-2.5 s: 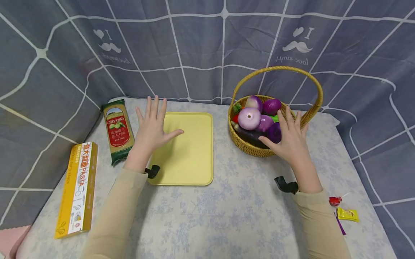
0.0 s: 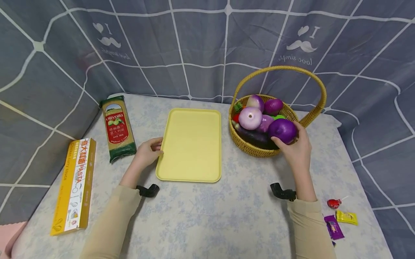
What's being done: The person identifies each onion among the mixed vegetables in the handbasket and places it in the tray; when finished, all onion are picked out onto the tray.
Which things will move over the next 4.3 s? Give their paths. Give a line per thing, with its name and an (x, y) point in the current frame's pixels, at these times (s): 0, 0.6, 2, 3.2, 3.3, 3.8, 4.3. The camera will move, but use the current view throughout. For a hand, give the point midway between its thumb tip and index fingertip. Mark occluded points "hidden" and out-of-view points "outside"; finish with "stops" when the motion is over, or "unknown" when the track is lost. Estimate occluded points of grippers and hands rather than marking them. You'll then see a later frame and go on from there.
dark violet onion: (283, 131) (225, 123) (182, 123) stops
right hand: (282, 129) (225, 122) (183, 120) (235, 114) (244, 113) (259, 112) (258, 113)

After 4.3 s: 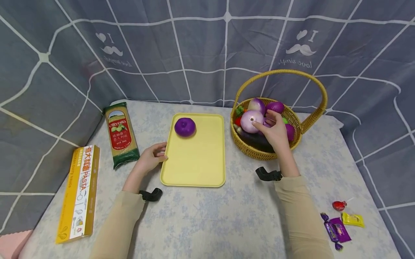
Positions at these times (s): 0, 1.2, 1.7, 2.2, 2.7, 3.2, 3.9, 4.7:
pale lilac onion: (252, 121) (251, 121) (243, 118) (212, 124) (207, 129) (210, 130) (205, 129) (206, 128)
right hand: (259, 116) (251, 119) (243, 116) (213, 122) (207, 127) (209, 127) (211, 126) (261, 122)

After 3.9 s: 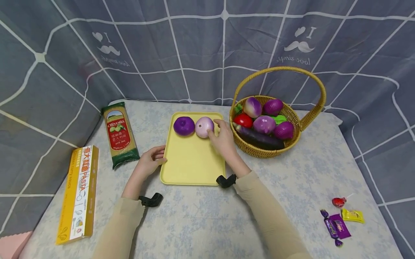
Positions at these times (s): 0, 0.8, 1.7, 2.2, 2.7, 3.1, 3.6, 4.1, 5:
light purple onion: (264, 124) (264, 124) (263, 124) (263, 124) (262, 123) (266, 124) (247, 123) (204, 137) (185, 145)
right hand: (210, 125) (260, 120) (263, 122) (264, 123) (263, 123) (267, 123) (249, 122) (205, 136) (187, 141)

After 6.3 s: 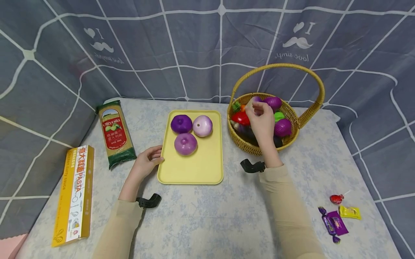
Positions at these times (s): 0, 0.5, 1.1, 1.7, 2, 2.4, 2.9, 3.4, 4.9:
white and purple onion: (254, 104) (255, 106) (254, 105) (256, 107) (254, 111) (238, 119) (212, 134) (205, 144) (200, 143)
right hand: (247, 105) (255, 104) (253, 107) (256, 108) (256, 112) (241, 121) (213, 135) (207, 142) (229, 133)

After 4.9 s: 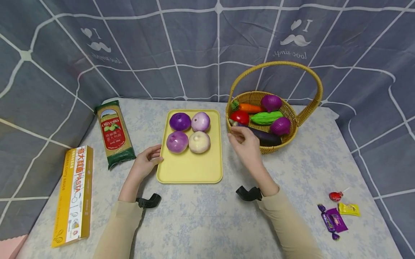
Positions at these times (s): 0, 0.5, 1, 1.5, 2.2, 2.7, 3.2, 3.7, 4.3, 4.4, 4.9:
magenta onion: (281, 126) (281, 126) (279, 123) (275, 123) (275, 122) (262, 123) (222, 139) (194, 159) (182, 164) stops
right hand: (227, 131) (270, 121) (276, 117) (275, 119) (274, 118) (261, 120) (220, 137) (191, 158) (180, 163) stops

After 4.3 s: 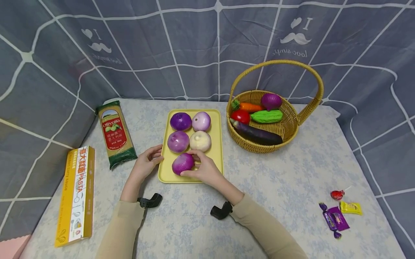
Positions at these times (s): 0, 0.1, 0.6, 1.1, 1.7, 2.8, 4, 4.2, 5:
magenta onion: (271, 101) (271, 101) (271, 101) (271, 101) (271, 101) (271, 101) (269, 100) (266, 104) (218, 149)
right hand: (181, 163) (181, 163) (181, 162) (188, 158) (248, 109) (273, 97) (270, 98) (268, 102) (219, 148)

